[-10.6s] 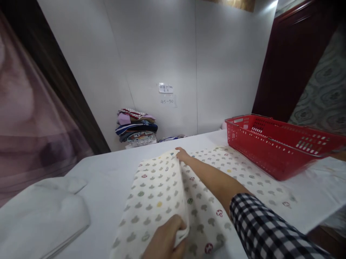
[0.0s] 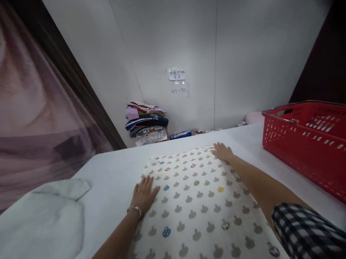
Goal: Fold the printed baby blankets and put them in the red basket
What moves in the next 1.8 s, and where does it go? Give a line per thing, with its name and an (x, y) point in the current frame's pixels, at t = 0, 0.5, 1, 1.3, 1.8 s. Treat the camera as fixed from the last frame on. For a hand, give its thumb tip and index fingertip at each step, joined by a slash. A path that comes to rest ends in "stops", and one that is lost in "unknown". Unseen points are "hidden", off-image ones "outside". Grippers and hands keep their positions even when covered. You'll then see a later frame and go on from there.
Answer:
white mushroom-print baby blanket: (192, 196) (194, 212) (191, 219) (192, 224) (191, 222)
right hand: (213, 151)/(214, 145) (260, 200)/(253, 187) outside/(300, 232) outside outside

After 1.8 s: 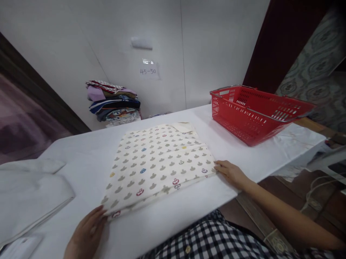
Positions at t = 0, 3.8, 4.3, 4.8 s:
white mushroom-print baby blanket: (158, 163) (165, 158) (165, 163) (169, 159)
right hand: (219, 171)/(213, 169) (181, 126)/(184, 128) (184, 123)/(186, 123) (179, 127)/(177, 122)

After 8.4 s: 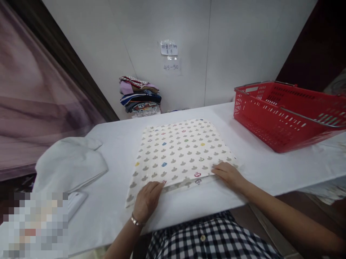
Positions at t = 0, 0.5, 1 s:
left hand: (160, 189)/(165, 186) (162, 196)/(166, 196) (154, 202)/(160, 200)
right hand: (216, 173)/(211, 173) (217, 178)/(212, 179) (222, 185)/(214, 181)

